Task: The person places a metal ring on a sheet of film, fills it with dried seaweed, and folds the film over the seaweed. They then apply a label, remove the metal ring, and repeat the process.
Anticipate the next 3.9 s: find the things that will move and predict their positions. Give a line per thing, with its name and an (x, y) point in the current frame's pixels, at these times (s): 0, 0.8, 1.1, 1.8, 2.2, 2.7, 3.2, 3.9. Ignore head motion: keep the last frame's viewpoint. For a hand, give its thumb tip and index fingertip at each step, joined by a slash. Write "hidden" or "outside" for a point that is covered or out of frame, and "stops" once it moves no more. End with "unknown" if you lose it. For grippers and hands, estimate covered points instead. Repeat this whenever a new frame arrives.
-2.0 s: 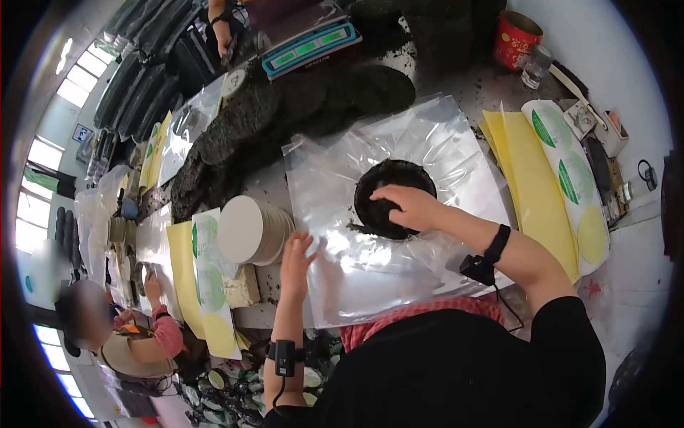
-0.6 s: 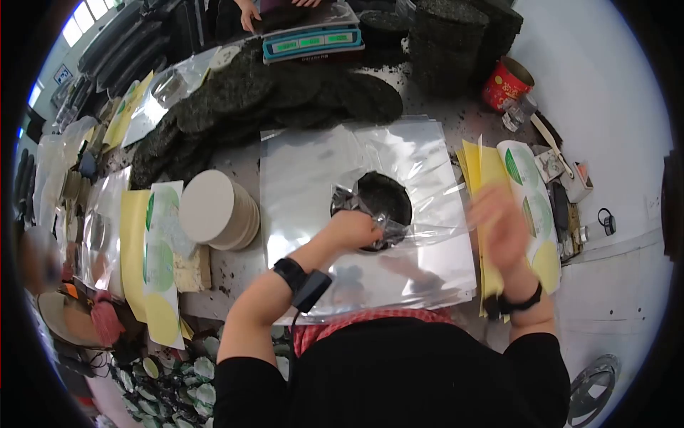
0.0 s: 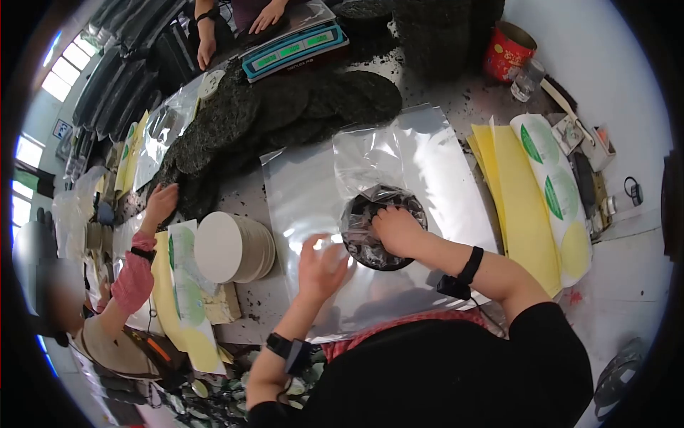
clear plastic film sheet: (379, 209) (382, 227) (382, 227) (382, 232) (384, 229) (381, 229) (375, 231) (385, 232)
round green label: (562, 194) (562, 194) (562, 194) (562, 194) (566, 196) (622, 189) (369, 236) (384, 232)
left hand: (346, 260)/(332, 239) (377, 233)/(377, 222) (375, 231)/(379, 200) (393, 244)/(384, 212) (393, 241)/(385, 210) (390, 235)/(379, 202) (393, 245)/(386, 210) (351, 205)/(352, 197)
right hand: (384, 235)/(381, 227) (383, 235)/(391, 224) (381, 221)/(375, 206) (554, 212)/(562, 202) (552, 200)/(558, 200) (631, 198)/(625, 188) (370, 243)/(373, 199) (353, 255)/(353, 216)

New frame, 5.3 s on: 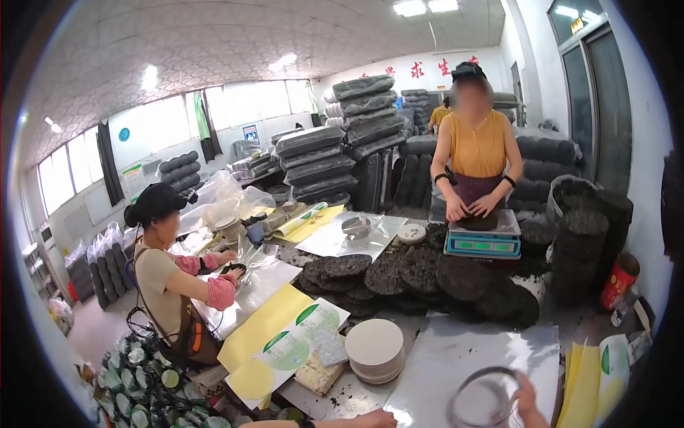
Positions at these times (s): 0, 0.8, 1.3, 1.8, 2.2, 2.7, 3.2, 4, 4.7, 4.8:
metal ring mold: (486, 401) (478, 395) (495, 375) stops
clear plastic film sheet: (476, 380) (471, 400) (475, 394) (474, 393) (474, 393) (474, 393) (474, 393) (474, 393) (480, 389) (495, 382)
white cardboard disc: (373, 341) (373, 341) (373, 341) (376, 339) (371, 327) (489, 373) hidden hidden hidden hidden
round dried seaweed cake: hidden (522, 307) (522, 307) (522, 307) (530, 302) (556, 336) (510, 359) (483, 385) stops
left hand: outside (407, 421)/(412, 421) (418, 424)/(413, 422) (383, 365)/(390, 341) (367, 340)/(379, 327) (497, 392)/(512, 367) (480, 367)/(486, 364) (472, 407)/(495, 368) (462, 343)/(463, 339) (473, 326)/(471, 318)
right hand: (515, 395)/(516, 373) (509, 403)/(520, 366) outside (536, 329)/(537, 324) (537, 307)/(537, 314) (569, 353)/(564, 346) (544, 355)/(551, 328) (477, 408)/(490, 375) (479, 405)/(471, 371) (476, 410)/(469, 375)

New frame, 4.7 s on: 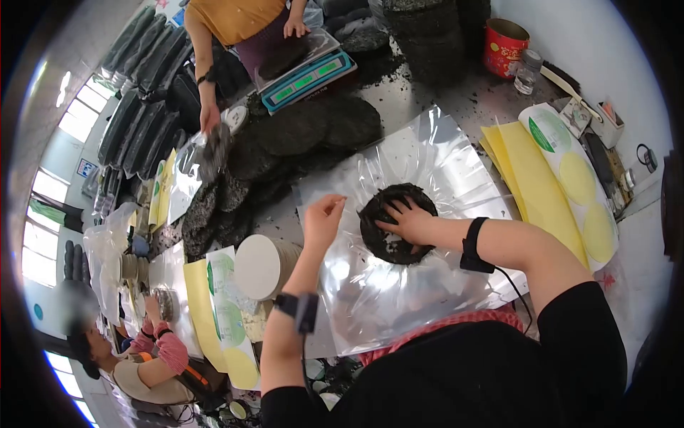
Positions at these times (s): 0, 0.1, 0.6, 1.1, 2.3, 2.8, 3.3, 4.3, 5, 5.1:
metal ring mold: (395, 232) (395, 232) (395, 232) (395, 232) (395, 232) (395, 232) (395, 232) (395, 232) (395, 232) (394, 249)
clear plastic film sheet: (401, 233) (403, 233) (402, 229) (415, 218) (394, 231) (403, 241) stops
round dried seaweed cake: (399, 224) (398, 224) (399, 221) (397, 228) (396, 242) stops
round green label: (548, 132) (548, 132) (548, 132) (548, 132) (548, 132) (548, 132) (548, 132) (405, 236) (392, 238) (396, 240)
left hand: (337, 204)/(335, 198) (316, 194)/(310, 185) (399, 285)/(394, 253) (413, 240)/(403, 227) (384, 239)/(370, 210) (391, 238)/(392, 224) (408, 250)/(406, 223) (411, 250)/(405, 223) (397, 248)/(394, 223) (374, 227)/(370, 209)
right hand: (415, 248)/(375, 220) (417, 253)/(378, 225) (393, 240)/(377, 221) (401, 240)/(394, 220) (401, 251)/(391, 231) (398, 240)/(393, 232) (432, 238)/(426, 222) (423, 270)/(418, 223) (380, 267)/(372, 236) (376, 271)/(369, 239)

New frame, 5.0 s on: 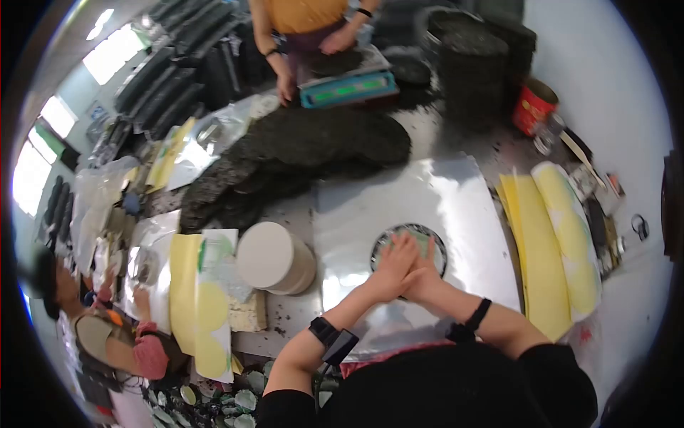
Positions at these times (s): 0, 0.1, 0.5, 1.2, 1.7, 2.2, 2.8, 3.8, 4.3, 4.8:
metal ring mold: (408, 261) (410, 262) (384, 282) (404, 265) (419, 264) (422, 234) (450, 240) (445, 251) (376, 314) (410, 240)
clear plastic film sheet: (408, 261) (409, 264) (407, 291) hidden hidden hidden hidden hidden hidden hidden
round dried seaweed cake: (408, 261) (410, 262) (406, 283) hidden hidden hidden hidden hidden hidden hidden
round green label: (408, 255) (410, 258) (404, 290) hidden hidden hidden hidden hidden hidden hidden
clear plastic film sheet: hidden hidden hidden (410, 248) (410, 248) (412, 266) (412, 264) (402, 268) (426, 291) (402, 257)
left hand: (412, 264)/(415, 241) (394, 241)/(392, 224) (353, 254)/(350, 249) (367, 263)/(363, 261) (352, 350)/(348, 345) (352, 333)/(361, 324) (349, 349)/(348, 345) (339, 341)/(344, 337) (347, 265)/(358, 257) (354, 321)/(357, 305)
right hand: (388, 280)/(387, 250) (385, 284)/(385, 252) (423, 270)/(421, 253) (456, 226)/(447, 215) (450, 257)/(437, 229) (454, 236)/(445, 206) (486, 239)/(475, 201) (475, 254)/(468, 221) (411, 301)/(399, 274) (449, 345)/(440, 332)

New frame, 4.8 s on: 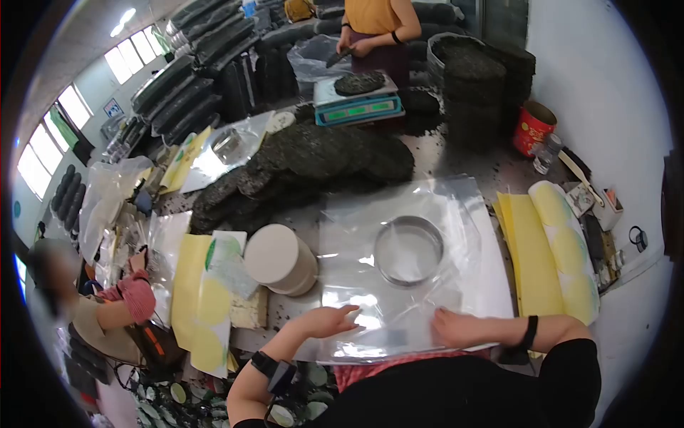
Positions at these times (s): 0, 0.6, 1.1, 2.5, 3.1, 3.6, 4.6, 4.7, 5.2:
white cardboard disc: (271, 254) (271, 254) (271, 254) (405, 246) hidden hidden hidden hidden hidden
round dried seaweed cake: hidden (320, 151) (392, 203) (478, 216) (407, 240) stops
left hand: (351, 321)/(355, 307) (312, 172)/(306, 176) (354, 226)/(353, 215) (423, 262)/(429, 236) (382, 232)/(375, 216) (394, 251)/(390, 218) (390, 219)/(398, 203) (390, 223)/(400, 207) (348, 215)/(335, 200)
right hand: (442, 350)/(434, 338) (494, 283)/(499, 261) (488, 264)/(498, 233) (497, 236)/(491, 227) (441, 262)/(421, 248) (411, 256)/(403, 230) (408, 232)/(407, 209) (408, 221)/(409, 200) (398, 264)/(392, 231)

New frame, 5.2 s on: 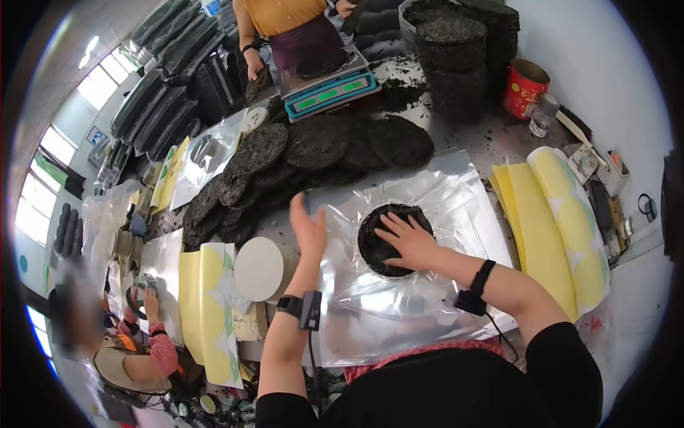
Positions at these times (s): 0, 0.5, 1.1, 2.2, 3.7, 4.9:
clear plastic film sheet: (404, 257) (399, 262) (412, 251) (391, 246) (394, 254) (394, 256)
round dried seaweed cake: (395, 240) (396, 237) (395, 249) (396, 259) stops
left hand: (330, 213)/(314, 200) (343, 289)/(339, 275) (413, 276)/(403, 278) (368, 270)/(349, 249) (398, 267)/(399, 241) (397, 266)/(400, 241)
right hand: (389, 261)/(378, 227) (383, 261)/(381, 228) (401, 224)/(388, 222) (395, 270)/(396, 266) (587, 248)/(591, 253) (579, 290)/(586, 285)

